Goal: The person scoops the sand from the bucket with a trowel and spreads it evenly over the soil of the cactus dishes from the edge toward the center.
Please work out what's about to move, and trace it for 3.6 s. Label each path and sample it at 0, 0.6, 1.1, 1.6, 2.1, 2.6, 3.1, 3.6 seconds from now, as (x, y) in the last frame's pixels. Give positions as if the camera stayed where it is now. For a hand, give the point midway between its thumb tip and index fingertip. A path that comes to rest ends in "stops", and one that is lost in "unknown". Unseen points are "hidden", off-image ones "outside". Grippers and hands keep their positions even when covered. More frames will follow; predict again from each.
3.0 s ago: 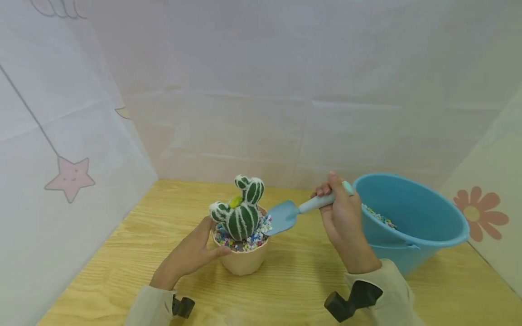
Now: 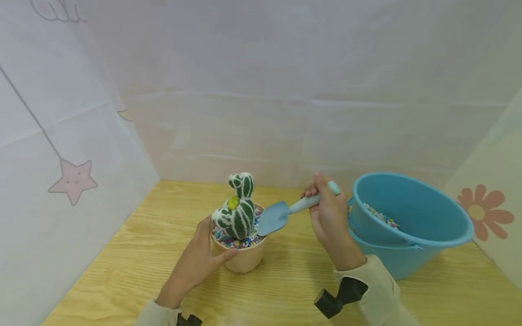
light blue trowel: (291, 209) (299, 206) (319, 204) (342, 206) (368, 205) (401, 204) (427, 202) (432, 202)
left hand: (230, 231) (226, 233) (228, 244) (241, 256) (274, 260) (295, 244) (318, 229) (338, 214)
right hand: (324, 180) (335, 177) (361, 176) (391, 177) (428, 178) (477, 176) (506, 182) (507, 180)

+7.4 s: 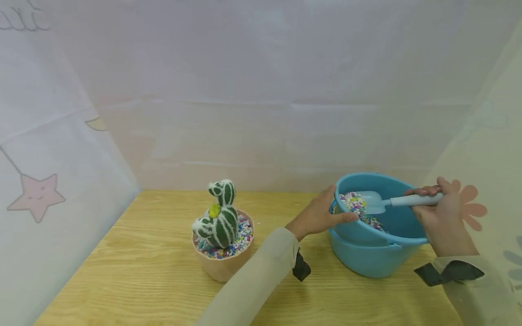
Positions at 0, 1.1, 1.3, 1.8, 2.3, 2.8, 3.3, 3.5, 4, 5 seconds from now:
light blue trowel: (389, 202) (408, 194) (406, 194) (397, 193) (380, 195) (365, 196) (345, 197) (338, 198) (320, 200) (293, 215)
left hand: (354, 199) (353, 199) (350, 199) (331, 198) (315, 203) (305, 211) (295, 223) (291, 231) (282, 251) (234, 270)
right hand: (449, 184) (477, 189) (478, 181) (471, 185) (460, 185) (432, 187) (408, 186) (398, 185) (376, 185) (345, 195)

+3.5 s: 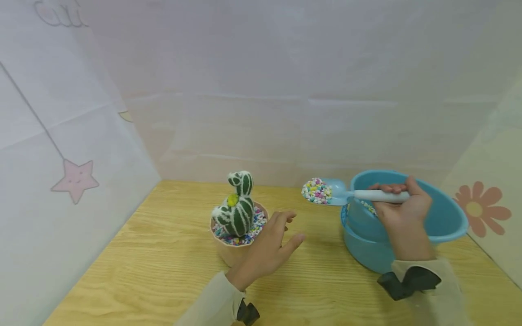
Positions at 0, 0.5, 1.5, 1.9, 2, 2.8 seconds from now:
light blue trowel: (353, 194) (335, 195) (308, 208) (304, 218) (303, 218) hidden
left hand: (306, 223) (297, 241) (250, 257) (225, 245) (221, 240) unknown
right hand: (416, 183) (393, 182) (361, 190) (357, 197) (355, 197) unknown

